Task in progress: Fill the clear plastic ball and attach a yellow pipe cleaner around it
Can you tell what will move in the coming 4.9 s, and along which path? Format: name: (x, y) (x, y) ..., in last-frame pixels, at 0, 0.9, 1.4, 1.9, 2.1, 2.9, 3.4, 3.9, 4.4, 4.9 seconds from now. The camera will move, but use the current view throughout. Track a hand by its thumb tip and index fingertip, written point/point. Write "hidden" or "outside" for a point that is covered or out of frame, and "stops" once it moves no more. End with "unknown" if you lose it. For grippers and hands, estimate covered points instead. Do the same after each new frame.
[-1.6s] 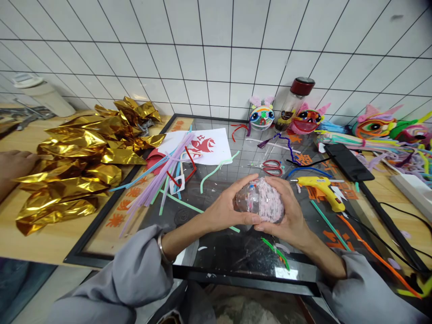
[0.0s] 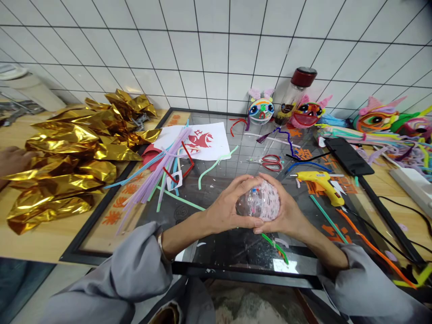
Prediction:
clear plastic ball with pink filling: (258, 201) (257, 206) (258, 204) (257, 204) (258, 200) (256, 200) (257, 202) (257, 199) (265, 201) (255, 192)
left hand: (263, 228)/(263, 182) (252, 211)/(260, 182) (253, 205)/(259, 179) (255, 203)/(259, 178) (254, 200)/(254, 175) (251, 200)/(254, 172) (257, 209)/(257, 176) (248, 201)/(249, 174) (255, 220)/(262, 178) (257, 224)/(247, 171)
right hand: (251, 232)/(259, 175) (246, 223)/(261, 182) (247, 221)/(253, 188) (248, 219)/(251, 189) (248, 214)/(254, 186) (247, 213)/(256, 181) (249, 210)/(255, 185) (242, 225)/(269, 170) (255, 213)/(277, 185) (270, 236)/(286, 162)

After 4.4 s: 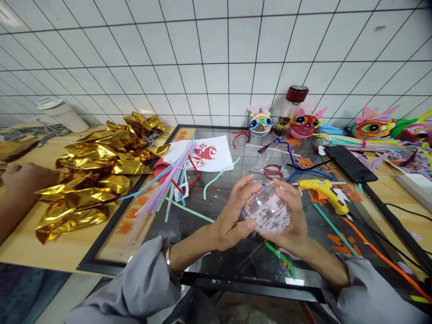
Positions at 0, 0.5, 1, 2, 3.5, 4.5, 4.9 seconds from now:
clear plastic ball with pink filling: (266, 209) (256, 200) (262, 200) (261, 200) (264, 199) (261, 194) (267, 196)
left hand: (257, 228)/(262, 187) (259, 232)/(248, 181) (256, 233)/(252, 180) (258, 230)/(252, 183) (268, 228)/(256, 179) (260, 205)/(251, 179) (264, 224)/(244, 168)
right hand: (257, 222)/(275, 193) (271, 243)/(284, 171) (256, 219)/(270, 184) (253, 228)/(274, 175) (274, 215)/(275, 178) (267, 233)/(281, 170) (273, 221)/(273, 175)

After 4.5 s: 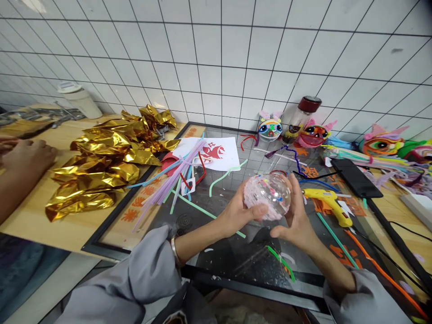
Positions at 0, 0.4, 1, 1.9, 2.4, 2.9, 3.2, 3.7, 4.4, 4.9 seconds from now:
clear plastic ball with pink filling: (268, 196) (274, 199) (272, 207) (273, 212) (274, 213) (273, 213) (274, 211) (273, 215) (273, 209) (274, 204)
left hand: (269, 206)/(259, 181) (272, 225)/(252, 170) (260, 207)/(265, 189) (252, 199)/(252, 204) (253, 198)/(252, 201) (254, 198)/(250, 201) (255, 197)/(253, 197) (255, 201)/(254, 201) (252, 194)/(250, 197) (247, 199)/(247, 200)
right hand: (272, 235)/(289, 175) (279, 223)/(280, 180) (285, 234)/(274, 182) (290, 237)/(270, 187) (298, 226)/(267, 194) (299, 218)/(264, 198) (298, 212)/(265, 201) (298, 212)/(270, 204) (296, 220)/(266, 191) (293, 230)/(282, 174)

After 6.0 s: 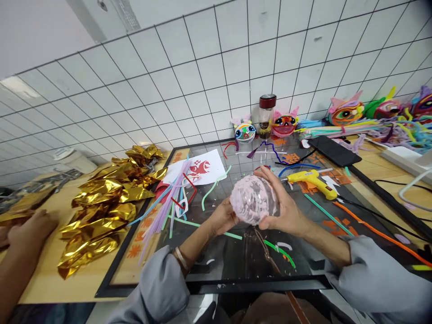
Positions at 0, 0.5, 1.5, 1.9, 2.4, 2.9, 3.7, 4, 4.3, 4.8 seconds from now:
clear plastic ball with pink filling: (254, 200) (254, 201) (244, 182) (247, 184) (246, 183) (246, 187) (242, 196) (242, 198) stops
left hand: (245, 202)/(251, 198) (251, 206)/(261, 208) (238, 194)/(242, 189) (242, 199)/(243, 197) (241, 197)/(241, 192) (228, 190)/(227, 176) (239, 205)/(234, 178) (241, 207)/(236, 179) (250, 215)/(239, 184) (246, 210)/(238, 182)
right hand: (262, 229)/(260, 167) (250, 217)/(254, 178) (242, 208)/(249, 158) (241, 200)/(249, 167) (242, 204)/(250, 162) (241, 204)/(245, 169) (241, 203)/(239, 177) (242, 202)/(238, 177) (252, 185)/(244, 181) (250, 183)/(242, 179)

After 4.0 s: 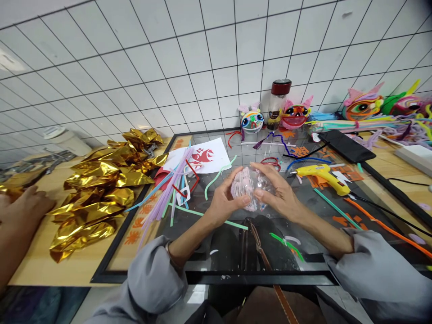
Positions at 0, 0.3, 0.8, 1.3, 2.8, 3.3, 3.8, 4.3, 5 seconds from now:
left hand: (251, 197)/(245, 169) (258, 207)/(247, 173) (257, 201)/(247, 171) (256, 204)/(246, 171) (260, 208)/(249, 174) (267, 207)/(251, 173) (261, 198)/(250, 174) (258, 192)/(252, 174) (253, 184)/(248, 172)
right hand: (252, 192)/(248, 166) (263, 175)/(253, 171) (260, 173)/(251, 169) (262, 176)/(257, 171) (262, 179)/(256, 174) (261, 173)/(255, 176) (260, 179)/(254, 176) (261, 173)/(252, 175) (255, 180)/(256, 176)

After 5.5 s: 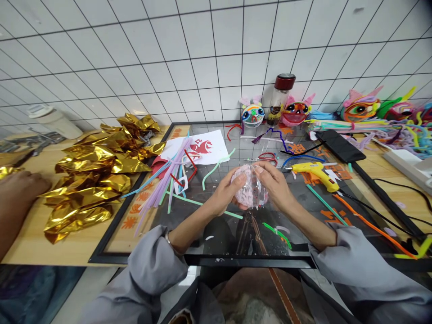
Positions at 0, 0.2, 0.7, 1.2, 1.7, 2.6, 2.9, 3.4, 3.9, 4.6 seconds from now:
left hand: (248, 175)/(248, 170) (250, 177)/(248, 172) (258, 190)/(244, 168) (257, 188)/(245, 167) (259, 196)/(244, 171) (257, 191)/(245, 168) (258, 191)/(245, 169) (255, 182)/(248, 179) (247, 177)/(238, 168) (255, 199)/(246, 163)
right hand: (254, 170)/(251, 171) (253, 172)/(249, 170) (250, 178)/(247, 166) (250, 178)/(248, 166) (252, 177)/(249, 166) (252, 175)/(250, 165) (252, 174)/(250, 166) (250, 173)/(248, 169) (249, 174)/(248, 164) (270, 167)/(257, 166)

